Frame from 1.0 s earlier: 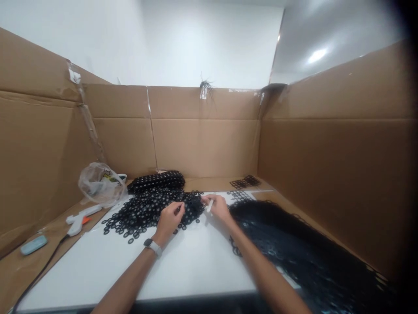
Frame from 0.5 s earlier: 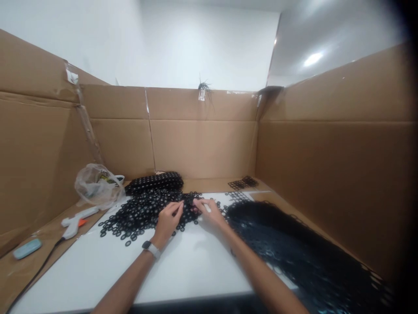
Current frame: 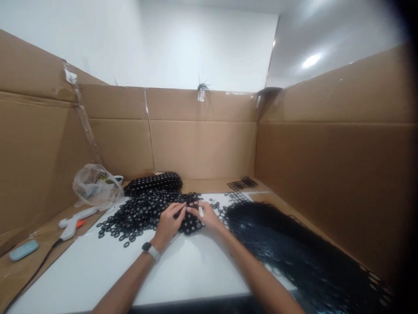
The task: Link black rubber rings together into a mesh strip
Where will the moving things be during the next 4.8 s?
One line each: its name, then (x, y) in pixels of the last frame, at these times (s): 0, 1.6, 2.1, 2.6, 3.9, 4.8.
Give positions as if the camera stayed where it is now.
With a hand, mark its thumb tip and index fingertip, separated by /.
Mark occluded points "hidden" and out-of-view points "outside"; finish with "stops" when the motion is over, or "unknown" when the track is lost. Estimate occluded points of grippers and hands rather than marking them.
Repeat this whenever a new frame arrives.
white pen-shaped tool: (201, 211) (204, 213) (204, 213) (203, 214) (205, 203) (200, 212)
black rubber ring mesh strip: (190, 219) (195, 213) (194, 214) (196, 217) (187, 209) (190, 210)
right hand: (187, 207)/(187, 209) (195, 207)/(194, 208) (195, 207)/(194, 208) (196, 216)/(197, 213) (194, 200)/(192, 195) (188, 208)/(190, 204)

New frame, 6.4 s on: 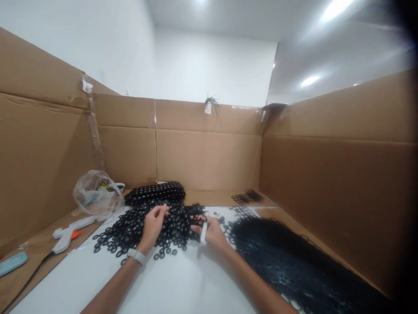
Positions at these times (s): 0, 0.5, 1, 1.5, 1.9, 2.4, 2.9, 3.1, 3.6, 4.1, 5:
right hand: (190, 228)/(191, 221) (191, 226)/(194, 221) (189, 227)/(191, 221) (191, 227)/(195, 222) (193, 226)/(197, 218) (189, 229)/(195, 224) (188, 230)/(193, 224) (189, 232)/(193, 226) (190, 230)/(194, 223) (190, 226)/(194, 230) (191, 224)/(193, 230)

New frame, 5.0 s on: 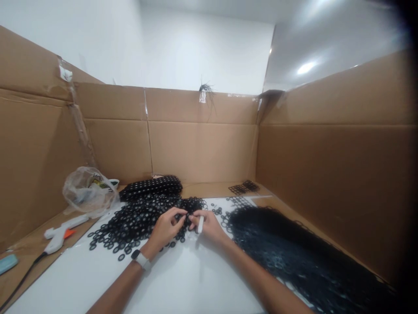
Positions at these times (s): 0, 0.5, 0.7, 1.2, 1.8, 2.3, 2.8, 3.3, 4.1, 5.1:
left hand: (185, 217)/(187, 215) (186, 213)/(189, 214) (181, 208)/(185, 214) (185, 211)/(186, 213) (185, 219)/(187, 223) (181, 216)/(183, 219) (178, 210)/(179, 215) (143, 195)/(145, 195) (152, 199)/(151, 194) (152, 198)/(152, 194)

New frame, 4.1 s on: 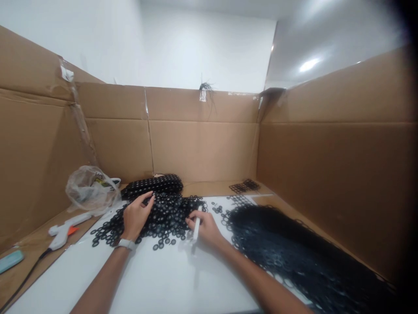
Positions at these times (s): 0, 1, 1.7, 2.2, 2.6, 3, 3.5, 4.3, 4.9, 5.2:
left hand: (153, 197)/(152, 193) (153, 196)/(153, 192) (153, 198)/(155, 196) (155, 202)/(157, 200) (155, 202)/(156, 200) (156, 202)/(155, 199) (200, 247)/(202, 246) outside outside outside

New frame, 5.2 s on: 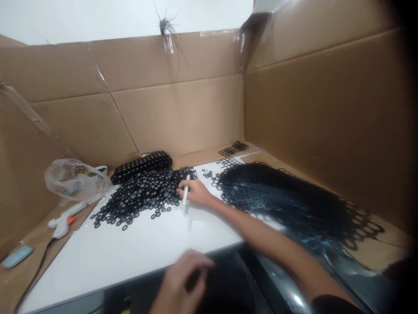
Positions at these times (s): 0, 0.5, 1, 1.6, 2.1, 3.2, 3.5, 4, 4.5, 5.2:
white pen-shaped tool: (185, 194) (186, 194) (188, 186) (243, 226) (197, 180) (193, 182) (192, 186) (191, 186) (188, 189) (192, 183)
black rubber ring mesh strip: (180, 185) (181, 186) (180, 184) (202, 208) (216, 217) (214, 217) (212, 217) (211, 218) stops
left hand: (200, 275)/(208, 266) (134, 180)/(137, 176) (137, 181)/(140, 177) (180, 187)/(183, 190) (180, 189)/(182, 193) (178, 189)/(179, 180) (177, 188)/(179, 184) (176, 190)/(181, 184) (169, 185)/(173, 186) (172, 187)/(174, 182)
right hand: (180, 191)/(177, 191) (180, 191)/(178, 192) (180, 184)/(181, 187) (221, 219)/(227, 225) (197, 181)/(193, 175) (186, 181)/(186, 182) (180, 190)/(183, 186) (179, 190)/(184, 183) (178, 192)/(182, 186) (180, 188)/(186, 184)

